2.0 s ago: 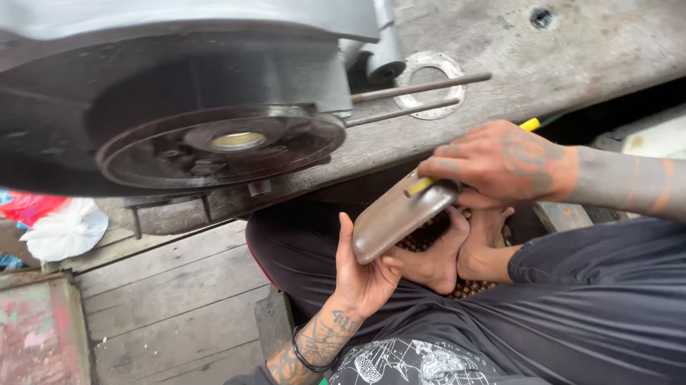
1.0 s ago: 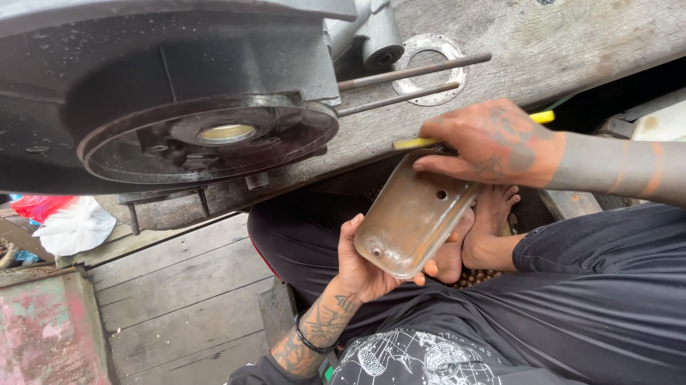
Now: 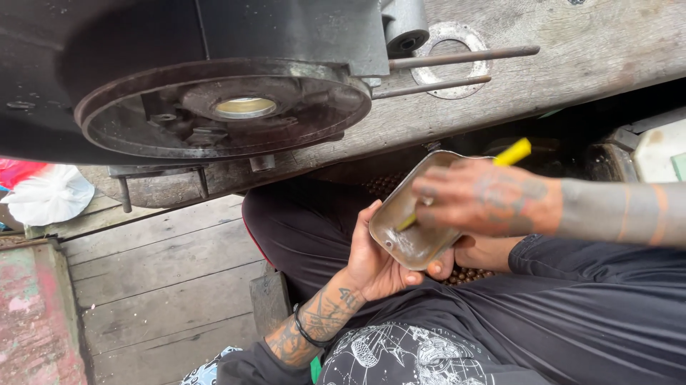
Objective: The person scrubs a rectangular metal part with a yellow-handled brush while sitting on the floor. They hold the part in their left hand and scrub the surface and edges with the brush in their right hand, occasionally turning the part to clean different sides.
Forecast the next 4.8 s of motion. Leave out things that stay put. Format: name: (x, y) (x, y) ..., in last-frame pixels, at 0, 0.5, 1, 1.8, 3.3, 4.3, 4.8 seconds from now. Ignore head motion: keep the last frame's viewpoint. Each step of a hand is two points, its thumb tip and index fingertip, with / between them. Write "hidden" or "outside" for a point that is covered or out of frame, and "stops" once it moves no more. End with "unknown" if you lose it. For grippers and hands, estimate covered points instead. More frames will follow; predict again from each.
rusty rectangular metal cover: (423, 212) (436, 226) (431, 227) (426, 219) (448, 227) (435, 226) (429, 212)
yellow-handled wire brush: (463, 185) (464, 161) (472, 162) (471, 162) (455, 168) (473, 167) (512, 134)
left hand: (375, 193)/(442, 214) (384, 204)/(454, 234) (388, 208)/(454, 223) (383, 201)/(447, 223) (395, 208)/(459, 234) (395, 214)/(456, 223) (374, 212)/(448, 215)
right hand: (432, 222)/(415, 216) (435, 187)/(434, 188) (445, 196)/(433, 185) (420, 189)/(431, 188) (422, 206)/(428, 194) (442, 196)/(438, 187) (461, 167)/(461, 132)

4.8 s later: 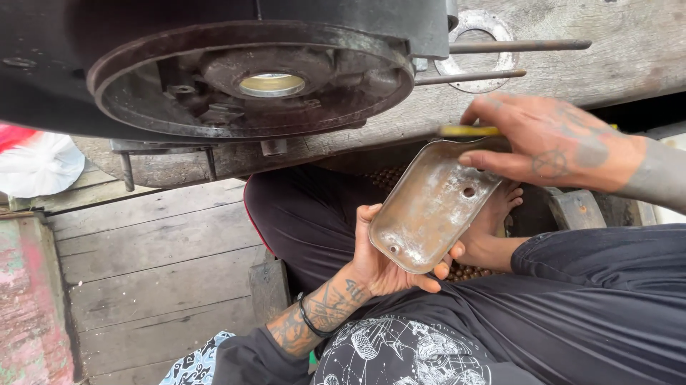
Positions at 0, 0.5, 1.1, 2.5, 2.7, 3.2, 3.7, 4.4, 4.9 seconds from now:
rusty rectangular metal cover: (436, 205) (451, 226) (438, 254) (400, 226) (399, 223) (398, 219) (395, 220) stops
yellow-handled wire brush: (527, 130) (513, 144) (456, 219) (473, 208) (502, 152) (463, 204) (456, 162) (428, 196) (435, 175)
left hand: (380, 202)/(455, 210) (390, 198)/(462, 206) (399, 199)/(463, 210) (375, 235)/(407, 166) (375, 232)/(415, 168) (365, 223)/(401, 190) (364, 217)/(414, 186) (353, 212)/(416, 199) (354, 210)/(398, 200)
right hand: (473, 161)/(475, 126) (475, 172)/(470, 164) (439, 273)/(409, 256) (454, 249)/(451, 243) (468, 182)/(457, 176) (450, 246)/(436, 236) (444, 199)/(421, 189) (411, 248)/(404, 231) (417, 210)/(420, 207)

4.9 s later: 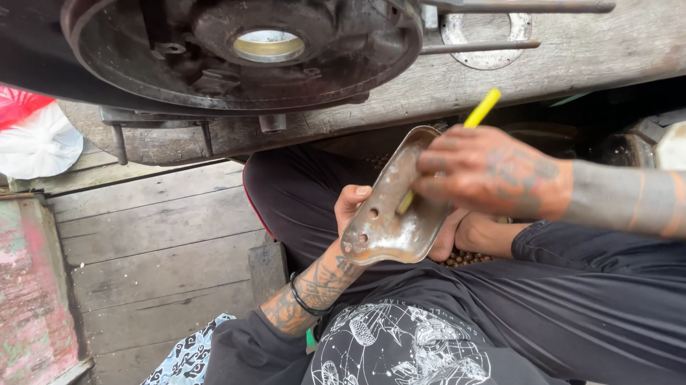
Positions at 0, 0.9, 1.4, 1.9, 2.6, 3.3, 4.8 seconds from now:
rusty rectangular metal cover: (399, 200) (399, 198) (404, 206) (406, 206) (406, 206) (393, 193) (393, 185)
yellow-handled wire brush: (448, 152) (461, 158) (459, 175) (461, 183) (451, 186) (455, 154) (479, 159)
left hand: (360, 192)/(405, 181) (371, 188)/(401, 180) (382, 187)/(418, 183) (384, 186)/(417, 185) (386, 187)/(406, 189) (367, 180)/(388, 174) (360, 176)/(381, 169)
right hand: (428, 189)/(430, 186) (450, 195)/(426, 184) (444, 215)/(425, 208) (444, 216)/(416, 215) (439, 223)/(408, 219) (445, 194)/(413, 185) (452, 193)/(439, 190)

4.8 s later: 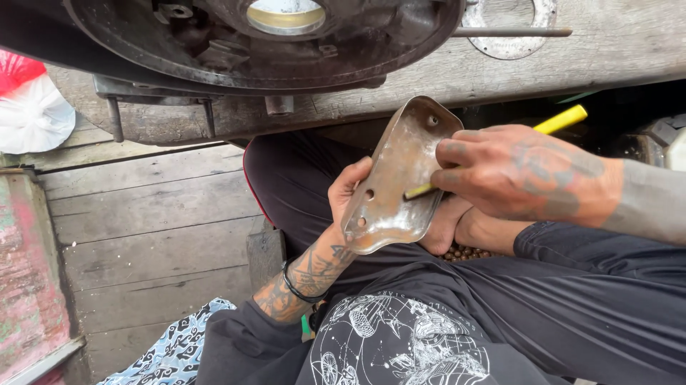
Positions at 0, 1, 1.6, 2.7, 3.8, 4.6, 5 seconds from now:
rusty rectangular metal cover: (401, 176) (408, 184) (416, 194) (409, 191) (412, 200) stops
yellow-handled wire brush: (495, 153) (523, 119) (516, 147) (480, 129) (476, 161) (488, 160) (486, 176)
left hand: (367, 166)/(389, 159) (386, 182)/(422, 135) (399, 193)/(429, 139) (384, 176)/(408, 176) (385, 182)/(412, 187) (384, 183)/(401, 189) (388, 189)/(402, 197)
right hand: (464, 186)/(451, 184) (485, 180)/(469, 146) (486, 196)/(474, 186) (475, 175)/(455, 165) (462, 192)/(448, 182) (445, 164)/(457, 149) (441, 173)/(449, 166)

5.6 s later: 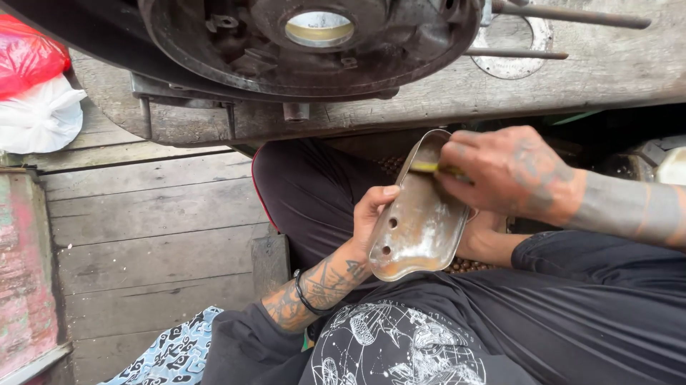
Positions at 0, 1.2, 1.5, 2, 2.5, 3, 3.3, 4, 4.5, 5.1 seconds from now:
rusty rectangular metal cover: (420, 209) (438, 218) (441, 217) (416, 201) (423, 210) (419, 203) (417, 198) (413, 197) (415, 201) (422, 205)
yellow-handled wire brush: (488, 174) (453, 230) (454, 230) (486, 160) (467, 197) (485, 158) (481, 155) (492, 191) (548, 130) (482, 180)
left hand: (390, 195)/(409, 194) (406, 197)/(416, 208) (406, 194)/(414, 208) (389, 183)/(405, 186) (399, 195)/(421, 189) (392, 185)/(407, 193) (388, 182)/(413, 184) (394, 201)/(420, 143) (409, 210)/(415, 136) (397, 203)/(420, 153)
right hand: (443, 176)/(450, 164) (428, 253)/(425, 245) (426, 252)/(422, 249) (462, 184)/(463, 178) (458, 225)/(444, 225) (469, 186)/(459, 177) (464, 183)/(452, 171) (455, 206)/(452, 191) (492, 162)/(485, 148) (473, 232)/(446, 216)

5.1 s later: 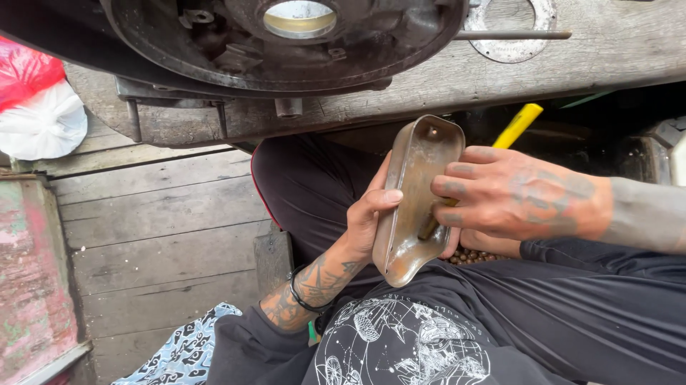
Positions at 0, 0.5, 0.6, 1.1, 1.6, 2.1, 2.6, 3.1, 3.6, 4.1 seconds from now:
rusty rectangular metal cover: (419, 200) (417, 207) (415, 206) (415, 207) (416, 208) (408, 189) (417, 197) (418, 199) (420, 200) (445, 201)
yellow-handled wire brush: (479, 172) (481, 144) (476, 175) (473, 155) (476, 181) (532, 112) (521, 155) (533, 157) (548, 125) (535, 145)
left hand: (393, 199)/(415, 147) (387, 186)/(408, 192) (385, 186)/(414, 185) (385, 186)/(413, 181) (386, 188)/(403, 196) (372, 180)/(420, 158) (384, 194)/(421, 154) (384, 201)/(430, 166) (386, 202)/(433, 166) (413, 189)/(440, 163)
right hand: (472, 225)/(444, 210) (477, 182)/(441, 172) (460, 217)/(435, 208) (463, 193)/(436, 186) (454, 224)/(426, 206) (479, 140)/(473, 123) (474, 144)/(481, 175) (489, 143)/(496, 173) (514, 105)/(509, 138) (485, 156)/(476, 164)

